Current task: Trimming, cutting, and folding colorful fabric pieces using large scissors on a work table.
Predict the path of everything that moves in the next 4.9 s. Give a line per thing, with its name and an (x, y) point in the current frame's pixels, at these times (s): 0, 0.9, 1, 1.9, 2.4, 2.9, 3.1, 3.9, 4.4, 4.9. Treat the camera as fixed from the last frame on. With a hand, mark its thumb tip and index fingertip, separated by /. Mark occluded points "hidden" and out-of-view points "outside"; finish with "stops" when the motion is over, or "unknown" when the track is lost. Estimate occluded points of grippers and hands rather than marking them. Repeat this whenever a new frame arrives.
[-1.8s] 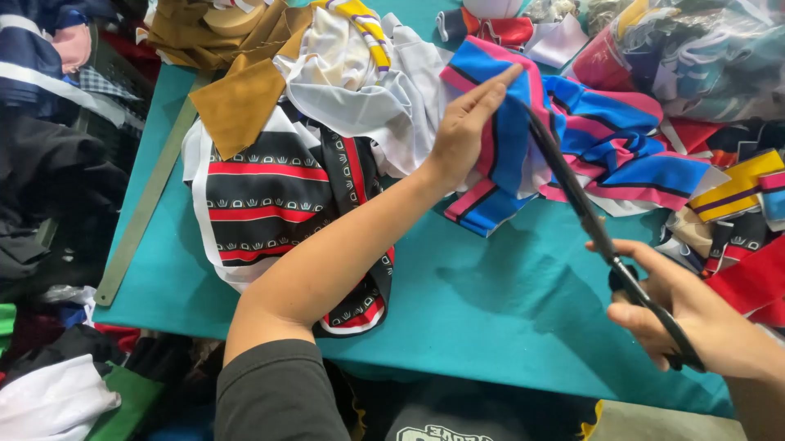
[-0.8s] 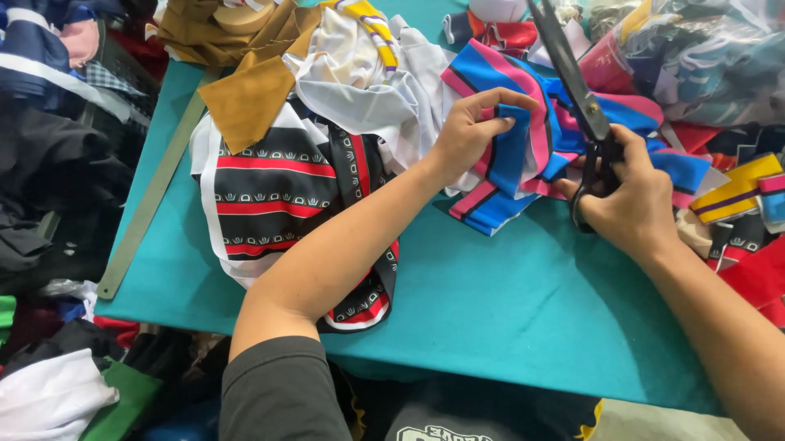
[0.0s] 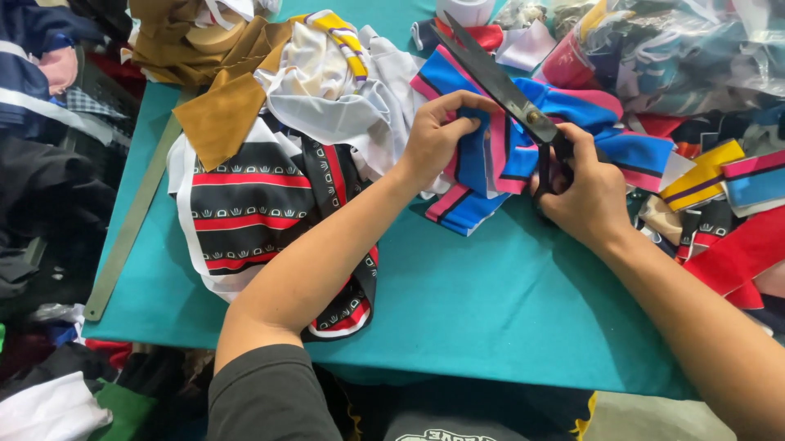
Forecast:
large black scissors: (537, 125) (659, 113) (606, 134) (546, 191) (509, 195) (513, 191) (512, 192) (514, 184) stops
blue and pink striped fabric: (540, 116) (542, 132) stops
left hand: (477, 124)/(499, 103) (481, 118)/(506, 105) (468, 104)/(488, 74) (446, 88)/(442, 45) (466, 105)/(461, 49) (486, 122)/(467, 46) (485, 123)/(466, 47) (492, 131)/(468, 50) (500, 135)/(467, 51) (498, 135)/(466, 50)
right hand: (536, 181)/(559, 128) (582, 194)/(617, 146) (558, 233)/(566, 176) (618, 234)/(545, 191) (532, 256)/(496, 208) (537, 245)/(496, 201) (529, 253)/(494, 201) (572, 251)/(503, 195) (559, 249)/(503, 192) (538, 240)/(504, 191)

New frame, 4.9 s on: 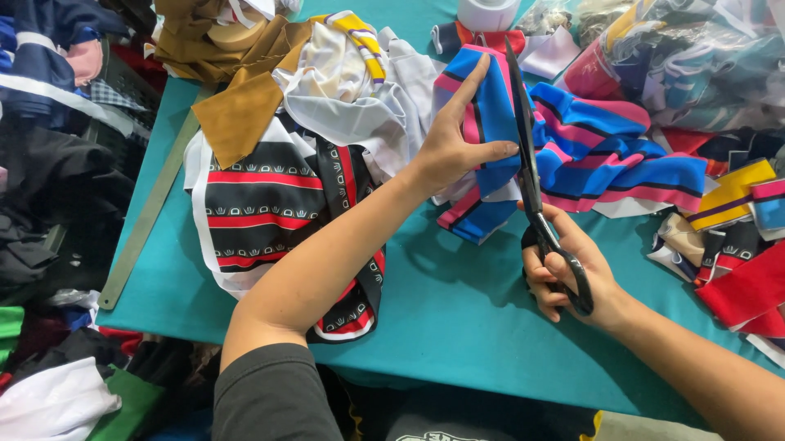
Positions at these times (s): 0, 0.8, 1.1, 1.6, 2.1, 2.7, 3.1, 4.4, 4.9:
left hand: (516, 147)/(487, 58) (518, 151)/(489, 58) (519, 154)/(491, 58) (520, 157)/(492, 60) (517, 153)/(491, 54) (515, 141)/(493, 54) (487, 106)/(481, 50) (493, 113)/(482, 50) (506, 132)/(490, 52)
right hand: (551, 259)/(519, 204) (544, 258)/(519, 205) (552, 259)/(520, 203) (533, 258)/(522, 203) (541, 259)/(520, 204) (533, 259)/(521, 203) (531, 265)/(517, 207) (529, 264)/(518, 209) (541, 263)/(523, 210)

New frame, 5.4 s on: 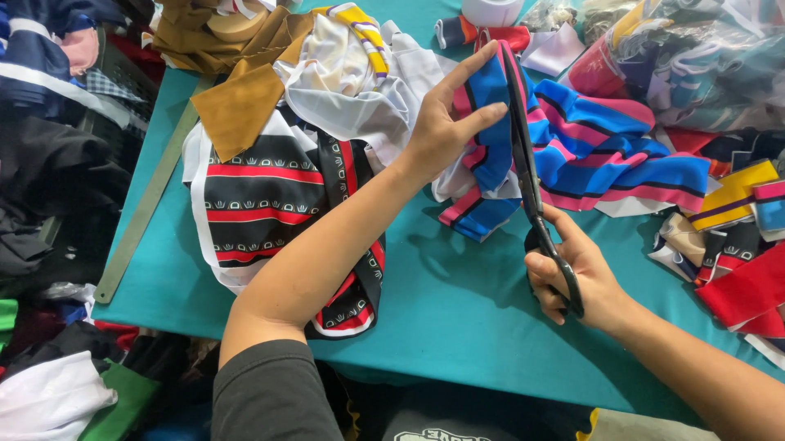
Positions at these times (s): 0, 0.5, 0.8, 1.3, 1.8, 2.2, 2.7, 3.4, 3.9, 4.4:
large black scissors: (530, 191) (532, 190) (531, 191) (530, 189) (534, 190) (533, 191) (533, 191) (533, 191) (538, 218) (658, 167)
blue and pink striped fabric: (567, 141) (568, 141) (569, 141) (568, 140) (569, 141) (569, 141) (570, 141) (571, 141) (556, 140) (546, 143)
left hand: (502, 107)/(496, 46) (509, 127)/(495, 46) (510, 129)/(496, 46) (500, 112)/(489, 42) (508, 123)/(496, 46) (510, 127)/(496, 47) (514, 134)/(499, 50) (489, 93)/(494, 51) (451, 87)/(469, 62) (460, 98)/(482, 77)
right hand: (531, 260)/(521, 208) (541, 260)/(524, 207) (533, 260)/(524, 208) (543, 260)/(525, 208) (542, 259)/(526, 208) (534, 259)/(524, 203) (533, 257)/(525, 202) (533, 254)/(523, 205) (538, 280)/(542, 189) (630, 273)/(679, 170)

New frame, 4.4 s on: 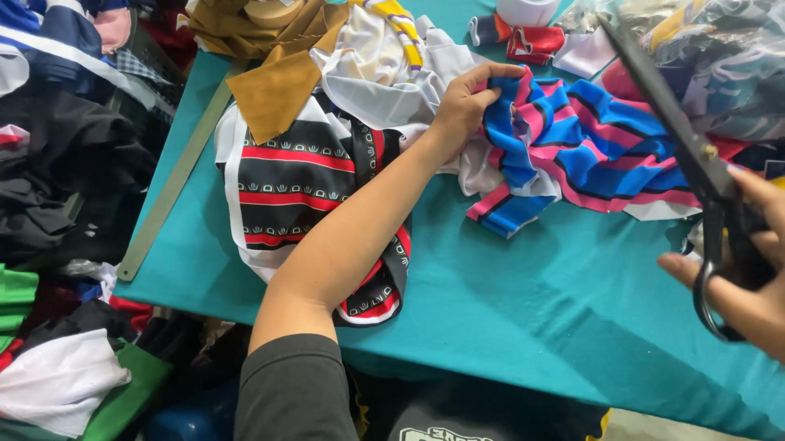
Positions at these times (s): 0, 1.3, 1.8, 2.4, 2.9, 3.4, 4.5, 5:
large black scissors: (705, 165) (667, 109) (622, 108) (674, 96) (757, 117) (694, 101) outside outside
blue and pink striped fabric: (583, 141) (588, 142) (592, 146) (544, 153) (591, 150) (576, 173) (591, 170) (631, 175)
left hand: (498, 92)/(522, 72) (515, 98)/(526, 77) (531, 148)/(549, 85) (418, 184)/(418, 162) (565, 154)/(566, 158) (569, 109)/(550, 120) (537, 130)/(538, 132) (656, 126)/(615, 146)
right hand: (670, 270)/(725, 169) (613, 165)/(688, 109) (622, 174)/(650, 111) (633, 166)/(692, 105) (672, 143)/(774, 114) (633, 162)/(706, 106) (724, 151)/outside (716, 145)/outside

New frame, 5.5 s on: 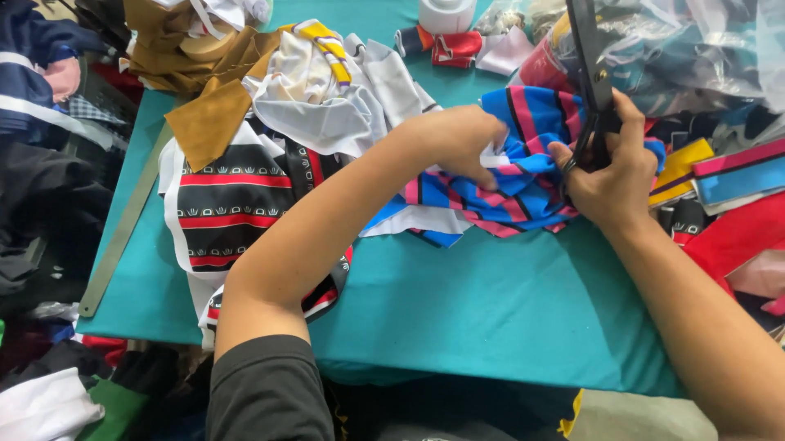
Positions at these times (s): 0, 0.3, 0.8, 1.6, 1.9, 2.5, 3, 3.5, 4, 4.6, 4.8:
large black scissors: (596, 83) (621, 82) (652, 86) (661, 84) (656, 82) (682, 97) (519, 124) (544, 108) (573, 91) stops
blue and pink striped fabric: (521, 165) (514, 164) (522, 167) (512, 166) (512, 158) (525, 149) (497, 151) (500, 144) stops
left hand: (492, 192)/(495, 151) (515, 125)/(500, 115) (469, 148)/(489, 127) (449, 147)/(420, 120) (525, 95)/(477, 104) (522, 80)/(517, 61) (441, 106)/(424, 110) (430, 103)/(411, 61) (441, 122)/(426, 93) (449, 151)/(405, 149) (437, 133)/(417, 149)
right hand: (555, 145)/(613, 94) (583, 149)/(631, 95) (598, 138)/(656, 96) (599, 137)/(658, 94) (599, 135)/(655, 94) (610, 137)/(688, 106) (508, 193)/(539, 126) (523, 172)/(566, 112) (541, 156)/(592, 100) stops

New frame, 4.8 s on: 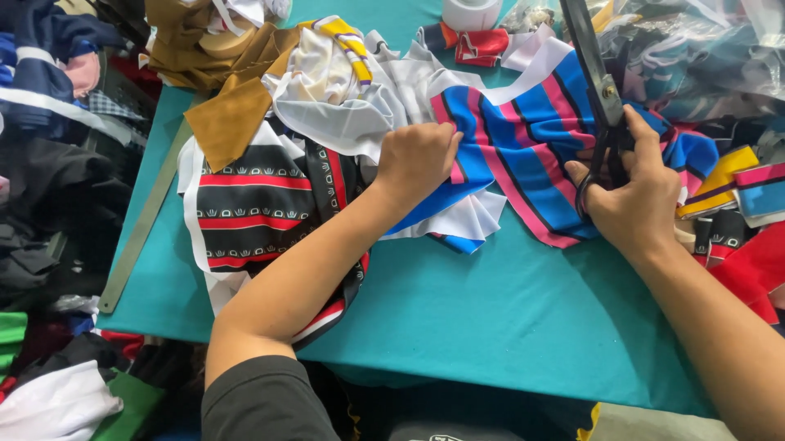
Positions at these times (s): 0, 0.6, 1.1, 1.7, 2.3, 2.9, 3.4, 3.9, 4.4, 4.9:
large black scissors: (606, 98) (606, 96) (603, 94) (604, 94) (606, 95) (558, 144) (566, 172) (571, 200) (511, 194) (498, 202)
blue and pink striped fabric: (530, 149) (538, 150) (539, 147) (538, 148) (537, 148) (539, 147) (554, 138) (558, 138) (560, 144) (561, 149)
left hand: (461, 136)/(440, 152) (483, 128)/(465, 128) (487, 149)/(508, 141) (486, 152)/(516, 143) (488, 155)/(511, 141) (472, 133)/(497, 124) (458, 120)/(457, 79) (454, 117)/(453, 77) (458, 119)/(449, 71) (464, 129)/(456, 73)
right hand: (569, 166)/(627, 106) (569, 166)/(627, 105) (567, 164)/(624, 105) (568, 165)/(625, 106) (569, 165)/(629, 104) (566, 226)/(539, 177) (665, 208)/(588, 178) (669, 232)/(585, 198) (559, 248)/(511, 201) (525, 264)/(488, 227)

